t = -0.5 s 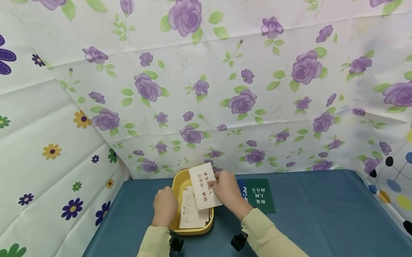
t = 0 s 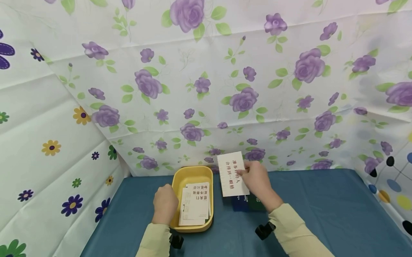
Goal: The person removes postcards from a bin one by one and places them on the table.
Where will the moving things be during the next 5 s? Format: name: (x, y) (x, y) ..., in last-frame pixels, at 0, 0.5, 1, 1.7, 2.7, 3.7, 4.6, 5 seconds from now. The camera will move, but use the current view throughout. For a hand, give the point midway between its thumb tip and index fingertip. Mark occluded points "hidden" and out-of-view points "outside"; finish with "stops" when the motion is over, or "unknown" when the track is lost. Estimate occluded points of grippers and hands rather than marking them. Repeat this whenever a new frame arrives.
cream postcard with two lines of red text: (233, 174) (259, 173) (271, 186) (269, 191) (268, 194) stops
right hand: (237, 171) (262, 172) (274, 182) (271, 187) (271, 190) (267, 185) (215, 173) (191, 190)

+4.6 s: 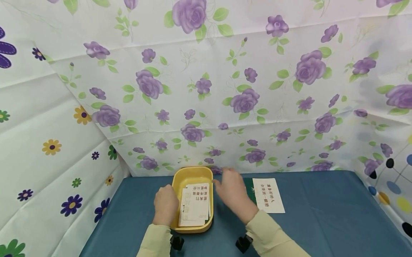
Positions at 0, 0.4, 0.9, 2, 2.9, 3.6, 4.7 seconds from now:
cream postcard with three lines of red text: (196, 202) (196, 202) (194, 201) (192, 202) (192, 202) (196, 191) (239, 172)
right hand: (215, 174) (191, 191) (191, 203) (194, 196) (196, 197) (199, 189) (242, 171)

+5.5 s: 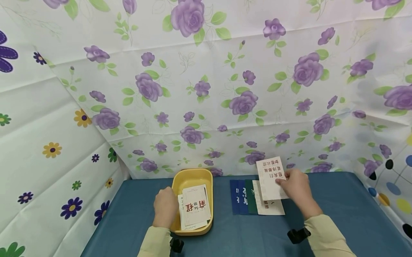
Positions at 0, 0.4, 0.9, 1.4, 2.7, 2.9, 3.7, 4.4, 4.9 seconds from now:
cream postcard with three lines of red text: (272, 178) (280, 190) (280, 194) stops
right hand: (275, 179) (282, 189) (280, 195) (280, 197) (270, 186) (258, 176) (200, 190) (195, 201) (194, 204)

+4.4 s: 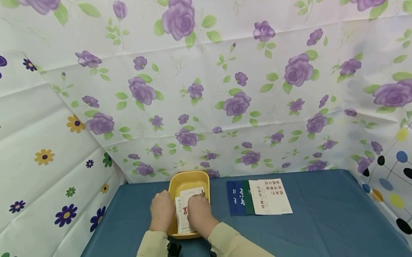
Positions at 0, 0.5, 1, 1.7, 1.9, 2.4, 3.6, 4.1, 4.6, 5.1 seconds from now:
cream postcard with large red characters: (191, 210) (192, 212) (191, 213) (189, 213) (187, 210) (189, 205) (235, 178) (264, 172) (283, 176) (288, 185)
right hand: (192, 203) (191, 206) (191, 208) (191, 203) (192, 203) (193, 198) (240, 174) (268, 167) (286, 172) (289, 182)

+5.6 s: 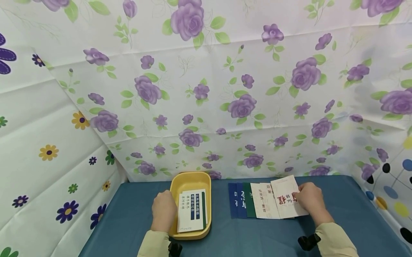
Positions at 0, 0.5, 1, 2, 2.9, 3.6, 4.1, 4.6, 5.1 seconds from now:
right hand: (291, 193) (290, 195) (290, 197) (291, 197) (259, 173) (188, 195) (187, 212) (192, 209) (192, 206)

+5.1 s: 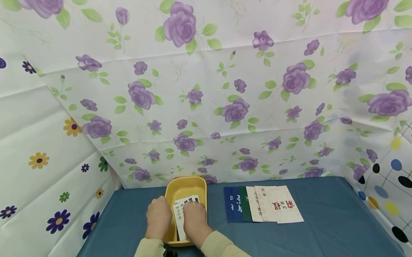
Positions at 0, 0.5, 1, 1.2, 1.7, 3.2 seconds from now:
white postcard with blue text bars: (185, 216) (185, 216) (184, 214) (185, 211) (189, 201) (254, 176)
right hand: (188, 211) (189, 209) (189, 206) (189, 203) (193, 192) (261, 168)

